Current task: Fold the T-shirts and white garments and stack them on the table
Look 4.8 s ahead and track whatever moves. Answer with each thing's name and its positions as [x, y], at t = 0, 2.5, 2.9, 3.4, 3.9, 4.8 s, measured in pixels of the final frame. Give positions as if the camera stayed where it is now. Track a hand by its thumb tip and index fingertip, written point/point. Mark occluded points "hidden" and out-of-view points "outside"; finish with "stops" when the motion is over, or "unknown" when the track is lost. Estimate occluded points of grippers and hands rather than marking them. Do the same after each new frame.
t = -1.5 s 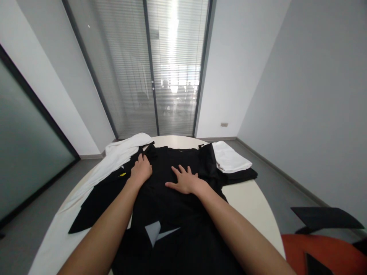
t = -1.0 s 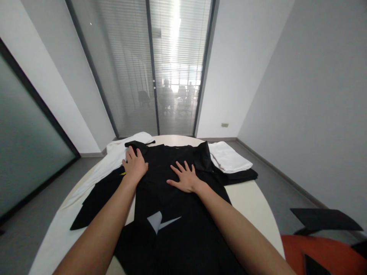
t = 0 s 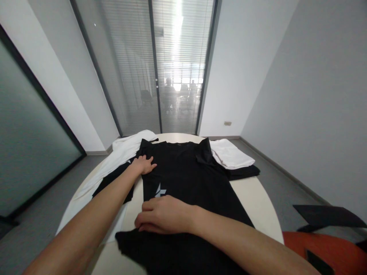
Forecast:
black Nike T-shirt: [183, 197] [176, 193] stops
left hand: [157, 164]/[153, 157] [143, 152]/[137, 147] [124, 146]/[122, 146] [125, 145]/[124, 145] [131, 144]/[127, 145] [161, 156]/[159, 153]
right hand: [140, 230]/[138, 226] [152, 243]/[141, 209] [153, 205]/[151, 182] [158, 179]/[161, 164] [155, 177]/[159, 164] [163, 166]/[166, 156]

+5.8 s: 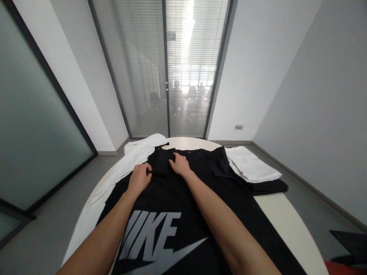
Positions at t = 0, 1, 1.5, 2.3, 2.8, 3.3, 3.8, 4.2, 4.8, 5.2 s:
left hand: [148, 174]/[150, 172] [146, 172]/[153, 172] [151, 170]/[152, 171] [152, 172]/[154, 170] [153, 173]/[155, 171] [158, 176]/[156, 173] [159, 176]/[156, 173] [159, 175]/[157, 173] [154, 173]/[155, 171] [154, 172]/[154, 170]
right hand: [170, 160]/[174, 154] [167, 158]/[164, 153] [167, 155]/[162, 148] [157, 168]/[159, 162] [182, 169]/[181, 161] [214, 171]/[213, 166] [231, 160]/[227, 160] [216, 168]/[216, 171] [218, 166]/[216, 163] [204, 164]/[202, 160]

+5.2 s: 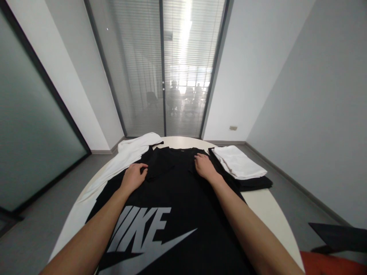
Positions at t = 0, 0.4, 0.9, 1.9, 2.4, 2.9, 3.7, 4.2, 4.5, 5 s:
black Nike T-shirt: [179, 204] [178, 204] [180, 204] [184, 204] [186, 205] [188, 206] [184, 199] [188, 202] [189, 203] [190, 205]
left hand: [146, 169]/[147, 167] [146, 169]/[148, 164] [162, 168]/[163, 164] [170, 203]/[166, 194] [162, 242]/[160, 225] [170, 221]/[170, 222] [163, 188]/[163, 188] [161, 185]/[163, 185] [162, 186]/[163, 185] [165, 191]/[168, 181]
right hand: [195, 161]/[194, 157] [158, 173]/[160, 165] [166, 163]/[165, 158] [172, 167]/[169, 161] [169, 169]/[170, 163] [169, 170]/[171, 163] [169, 163]/[168, 159] [153, 222]/[162, 212] [155, 235]/[154, 221] outside/[140, 263]

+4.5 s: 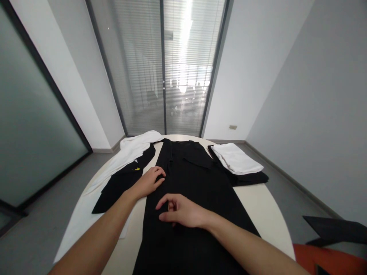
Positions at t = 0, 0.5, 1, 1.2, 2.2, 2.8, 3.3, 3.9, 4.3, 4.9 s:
black Nike T-shirt: [189, 195] [191, 196] [190, 195] [189, 194] [188, 193] [181, 201] stops
left hand: [164, 179]/[165, 178] [167, 185]/[169, 175] [174, 196]/[178, 179] [175, 198]/[177, 178] [177, 199]/[176, 178] [162, 214]/[167, 183] [190, 179]/[189, 166] [193, 180]/[190, 167] stops
right hand: [159, 221]/[157, 209] outside/[145, 244] outside/[160, 272] [169, 202]/[171, 206] [172, 164]/[170, 159] [172, 181]/[171, 169] [208, 163]/[205, 160] [200, 164]/[205, 158] [197, 157]/[200, 151] [198, 153]/[202, 150]

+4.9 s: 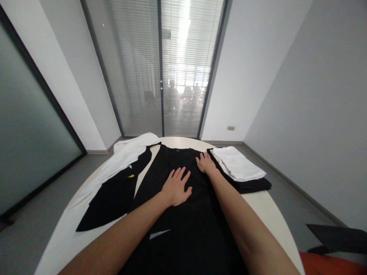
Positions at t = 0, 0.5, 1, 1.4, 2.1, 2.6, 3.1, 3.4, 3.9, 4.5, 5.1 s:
black Nike T-shirt: [178, 212] [178, 212] [178, 214] [178, 214] [175, 213] [176, 214] [181, 208] [182, 204] [181, 207] [177, 208] [178, 209]
left hand: [192, 188]/[190, 173] [192, 188]/[191, 174] [192, 189]/[190, 174] [191, 189]/[190, 174] [186, 181]/[182, 169] [190, 183]/[187, 170] [192, 177]/[187, 167] [193, 172]/[188, 164] [167, 181]/[163, 169] [169, 185]/[165, 171] [169, 184]/[165, 171]
right hand: [196, 158]/[201, 154] [194, 159]/[201, 154] [208, 164]/[209, 160] [203, 163]/[206, 161] [183, 162]/[188, 157] [189, 167]/[185, 163] [190, 171]/[186, 166] [194, 169]/[191, 167] [199, 193]/[205, 191] [197, 234]/[189, 190] outside/[189, 258]

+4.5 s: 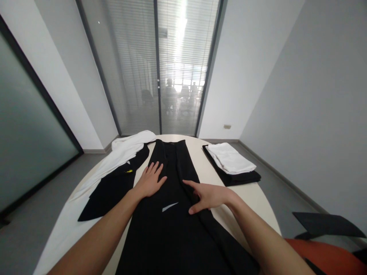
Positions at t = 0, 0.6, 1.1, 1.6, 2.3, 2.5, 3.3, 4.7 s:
left hand: [166, 177]/[162, 165] [166, 177]/[163, 165] [168, 175]/[165, 164] [169, 175]/[167, 164] [181, 192]/[176, 176] [180, 194]/[176, 176] [178, 194]/[174, 176] [175, 220]/[181, 216]
right hand: [191, 217]/[184, 181] [198, 255]/[183, 237] outside/[169, 248] [187, 192]/[181, 179] [184, 176]/[183, 174] [183, 166]/[178, 163] [178, 167]/[177, 165] [177, 172]/[176, 161]

